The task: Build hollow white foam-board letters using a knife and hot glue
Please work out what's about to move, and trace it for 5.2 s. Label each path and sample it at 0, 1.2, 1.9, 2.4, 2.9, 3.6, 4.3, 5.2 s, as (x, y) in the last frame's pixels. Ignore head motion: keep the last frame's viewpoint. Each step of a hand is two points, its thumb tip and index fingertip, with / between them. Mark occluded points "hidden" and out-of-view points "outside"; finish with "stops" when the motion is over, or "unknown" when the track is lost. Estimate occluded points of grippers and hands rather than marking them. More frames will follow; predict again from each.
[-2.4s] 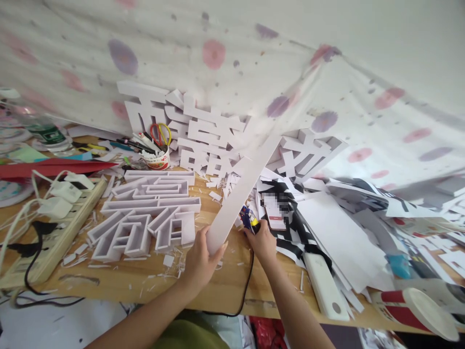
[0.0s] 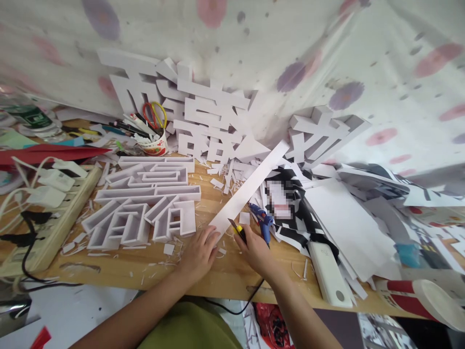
long white foam-board strip: (247, 191) (245, 182) (246, 183) (247, 183) (247, 183) (247, 183) (243, 182) (243, 182)
yellow and black utility knife: (242, 235) (227, 224) (227, 225) (228, 227) (232, 231) (237, 237) (231, 229) (225, 222)
left hand: (216, 244)/(221, 236) (217, 240)/(220, 227) stops
right hand: (236, 235)/(237, 234) (227, 228)/(227, 227) (232, 231)/(229, 228) (235, 232)/(231, 230) (239, 236)/(234, 232) (241, 242)/(240, 239) (232, 233)/(234, 234) (224, 227)/(227, 227)

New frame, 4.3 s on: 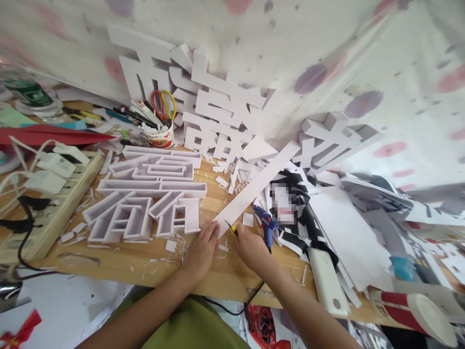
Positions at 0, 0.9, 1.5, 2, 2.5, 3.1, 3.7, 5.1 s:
long white foam-board strip: (256, 185) (257, 184) (257, 185) (256, 185) (257, 187) (263, 175) (255, 177) (255, 177)
yellow and black utility knife: (235, 230) (228, 222) (228, 223) (235, 233) (243, 238) (238, 225) (225, 222) hidden
small white foam-board square: hidden hidden hidden hidden hidden (215, 214) (199, 206) (200, 212)
left hand: (218, 239)/(223, 226) (218, 239)/(222, 227) (217, 238)/(222, 227) (218, 238)/(222, 227) (219, 238)/(222, 225) (213, 222)/(217, 205) (201, 214)/(194, 186) (183, 204)/(194, 196)
right hand: (236, 234)/(237, 235) (228, 227)/(230, 227) (233, 231)/(230, 227) (243, 240)/(238, 237) (242, 240)/(241, 234) (231, 210)/(232, 197) (221, 222)/(222, 206) (207, 216)/(209, 219)

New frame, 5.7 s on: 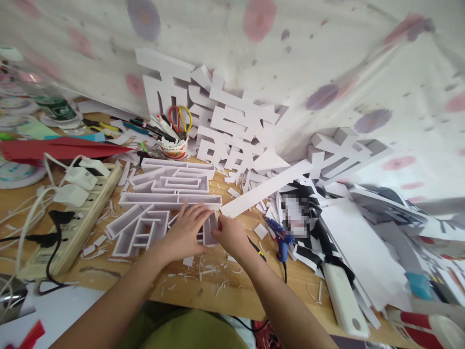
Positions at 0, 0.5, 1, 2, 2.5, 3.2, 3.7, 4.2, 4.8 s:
blue hot glue gun: (282, 237) (282, 237) (282, 237) (282, 238) (275, 231) (254, 237) (259, 221) (244, 196) (238, 191)
small white foam-board square: (211, 228) (211, 228) (221, 218) (217, 217) (215, 216) (213, 216) (213, 209) (186, 170) (200, 168)
left hand: (211, 248)/(215, 212) (210, 249)/(215, 212) (220, 214)/(218, 207) unknown
right hand: (217, 229)/(217, 231) (216, 230)/(217, 231) (223, 224)/(225, 231) (278, 243)/(290, 240) (270, 237)/(261, 237) (248, 248)/(252, 247) (254, 225)/(253, 232) (238, 197)/(235, 197) (234, 192)/(234, 190)

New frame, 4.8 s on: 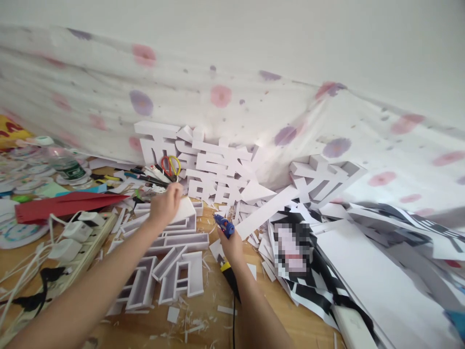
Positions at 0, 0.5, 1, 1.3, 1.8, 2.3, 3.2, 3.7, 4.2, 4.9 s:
blue hot glue gun: (225, 226) (233, 218) (230, 218) (231, 218) (229, 219) (234, 222) (238, 258) (240, 256) (237, 256) (231, 264)
small white foam-board square: (184, 209) (209, 272) (205, 275) (206, 270) (213, 282) (207, 268) (203, 233) stops
translucent glue stick: hidden (215, 231) (214, 234) (213, 232) (218, 239) hidden hidden hidden hidden (273, 284)
left hand: (179, 192)/(180, 188) (207, 251)/(205, 247) (197, 246)/(195, 245) (197, 241)/(194, 241) (209, 257)/(210, 255) (210, 243)/(210, 246) (196, 231)/(197, 228) (197, 233)/(197, 233) stops
right hand: (220, 228)/(221, 225) (232, 224)/(234, 220) (230, 227)/(232, 221) (231, 227)/(232, 221) (232, 229)/(233, 224) (229, 225)/(229, 231) (231, 266)/(231, 258) (231, 261)/(233, 258) (230, 262)/(230, 260) (225, 272)/(224, 264)

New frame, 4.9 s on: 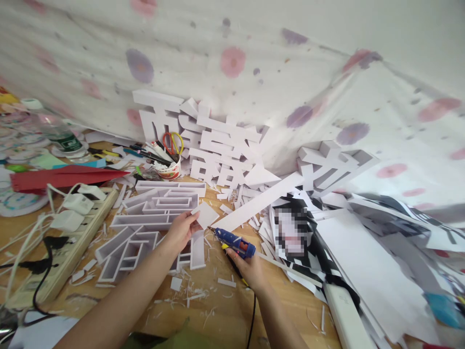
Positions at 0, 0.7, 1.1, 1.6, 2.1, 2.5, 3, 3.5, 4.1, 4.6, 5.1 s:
blue hot glue gun: (235, 242) (249, 241) (246, 246) (245, 249) (243, 249) (243, 246) (245, 243) (248, 241) (251, 240) stops
small white foam-board square: (206, 215) (205, 219) (206, 222) (204, 223) (205, 223) (205, 226) (204, 230) (203, 234) (203, 235) (208, 223) (208, 220)
translucent glue stick: (275, 263) (299, 257) (293, 259) (294, 255) (293, 254) (292, 252) (293, 253) (298, 254) (302, 256) (304, 260) (302, 260)
left hand: (200, 213)/(200, 212) (204, 212)/(203, 209) (204, 213)/(203, 209) (201, 213)/(201, 207) (203, 214)/(202, 209) (204, 215)/(204, 211) (204, 218)/(203, 213) (204, 222)/(204, 216) (204, 224)/(203, 218) (202, 224)/(203, 220) (198, 228)/(208, 226)
right hand: (227, 249)/(226, 243) (242, 249)/(241, 253) (240, 254)/(245, 257) (240, 257)/(241, 256) (238, 257)/(242, 258) (238, 254)/(238, 254) (239, 251)/(236, 247) (242, 248)/(237, 244) (245, 246)/(243, 249) (245, 245)/(243, 246) (244, 242)/(245, 246)

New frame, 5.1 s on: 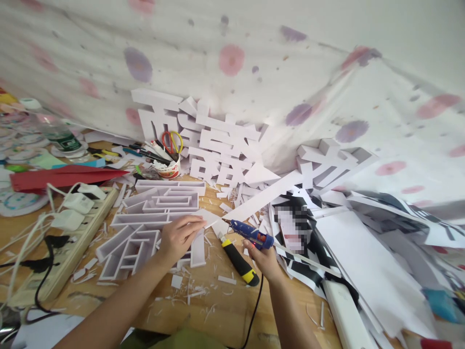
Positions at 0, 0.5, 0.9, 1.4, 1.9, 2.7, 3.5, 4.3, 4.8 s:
blue hot glue gun: (251, 235) (249, 233) (246, 235) (246, 236) (244, 235) (237, 240) (237, 240) (235, 242) hidden
translucent glue stick: (301, 257) (298, 255) (296, 256) (296, 260) (295, 260) (290, 267) (289, 267) (288, 269) hidden
right hand: (243, 240)/(245, 243) (241, 238)/(247, 248) (239, 240)/(236, 239) (237, 242)/(237, 237) (236, 241)/(236, 234) (230, 248)/(230, 241) (229, 248)/(229, 244) (229, 249)/(234, 253) unknown

